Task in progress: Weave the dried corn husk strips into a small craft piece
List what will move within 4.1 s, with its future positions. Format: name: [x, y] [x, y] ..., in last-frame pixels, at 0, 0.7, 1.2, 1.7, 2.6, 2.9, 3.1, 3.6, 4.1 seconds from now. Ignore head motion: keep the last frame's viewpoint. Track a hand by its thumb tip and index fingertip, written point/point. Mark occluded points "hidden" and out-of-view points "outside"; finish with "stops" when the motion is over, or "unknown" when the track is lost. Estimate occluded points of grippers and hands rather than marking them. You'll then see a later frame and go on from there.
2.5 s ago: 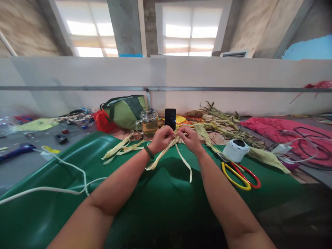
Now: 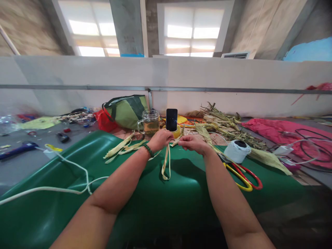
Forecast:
left hand: [172, 139]/[172, 142] [177, 137]/[173, 141] [176, 136]/[174, 138] [177, 135]/[173, 137] [174, 136]/[175, 135] [175, 136]/[173, 138] [177, 133]/[174, 140] [174, 133]/[171, 133] [179, 140]/[175, 133]
right hand: [176, 144]/[179, 147] [181, 133]/[184, 138] [176, 137]/[177, 136] [170, 141]/[173, 139] [174, 136]/[175, 139] stops

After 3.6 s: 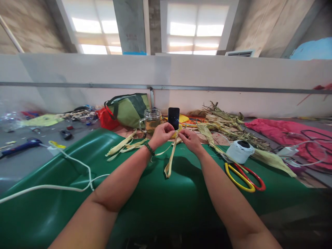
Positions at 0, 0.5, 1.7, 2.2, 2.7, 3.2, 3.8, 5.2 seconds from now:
left hand: [175, 132]/[173, 132] [180, 139]/[177, 132] [180, 136]/[177, 136] [173, 130]/[171, 135] [176, 134]/[175, 137] [177, 137]/[176, 138] [177, 137]/[173, 139] [182, 141]/[178, 142]

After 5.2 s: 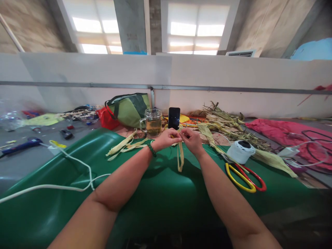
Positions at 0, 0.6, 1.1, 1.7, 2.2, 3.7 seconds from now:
left hand: [183, 140]/[179, 142] [177, 134]/[177, 131] [182, 137]/[177, 136] [181, 135]/[173, 131] [180, 136]/[182, 131] [172, 141]/[171, 145]
right hand: [179, 134]/[181, 136] [182, 133]/[180, 132] [187, 127]/[186, 133] [178, 134]/[180, 140] [181, 135]/[177, 135] [219, 158]/[216, 158]

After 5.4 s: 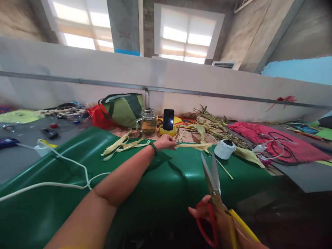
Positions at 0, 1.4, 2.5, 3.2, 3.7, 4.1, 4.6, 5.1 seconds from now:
woven corn husk strip bundle: [189, 146] [198, 151] [174, 148] [167, 146] [163, 141] [168, 140] [167, 139] [163, 138]
scissors with red and yellow handles: hidden [194, 185] [255, 181] [229, 165] [213, 155] [213, 157] stops
left hand: [181, 146]/[174, 145] [188, 149]/[180, 148] [168, 127]/[168, 123] [171, 150]/[169, 150] [167, 131]/[166, 126] [174, 132]/[171, 134] [173, 139]/[168, 143] [170, 134]/[167, 137]

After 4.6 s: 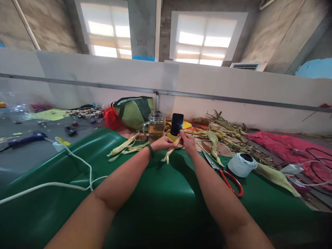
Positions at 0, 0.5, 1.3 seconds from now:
woven corn husk strip bundle: [173, 145] [169, 144] [166, 125]
left hand: [180, 147]/[174, 150] [177, 141]/[174, 144] [174, 130]/[173, 137]
right hand: [179, 130]/[178, 137] [178, 131]/[181, 135] [169, 138]/[168, 141]

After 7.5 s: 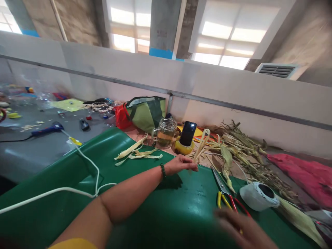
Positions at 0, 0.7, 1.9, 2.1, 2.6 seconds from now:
woven corn husk strip bundle: [201, 147] [191, 145] [180, 150] [179, 148] [184, 153]
left hand: [199, 166]/[197, 171] [190, 149]/[190, 155] [187, 149]/[185, 148] [189, 152]/[184, 156] [191, 159]/[187, 163]

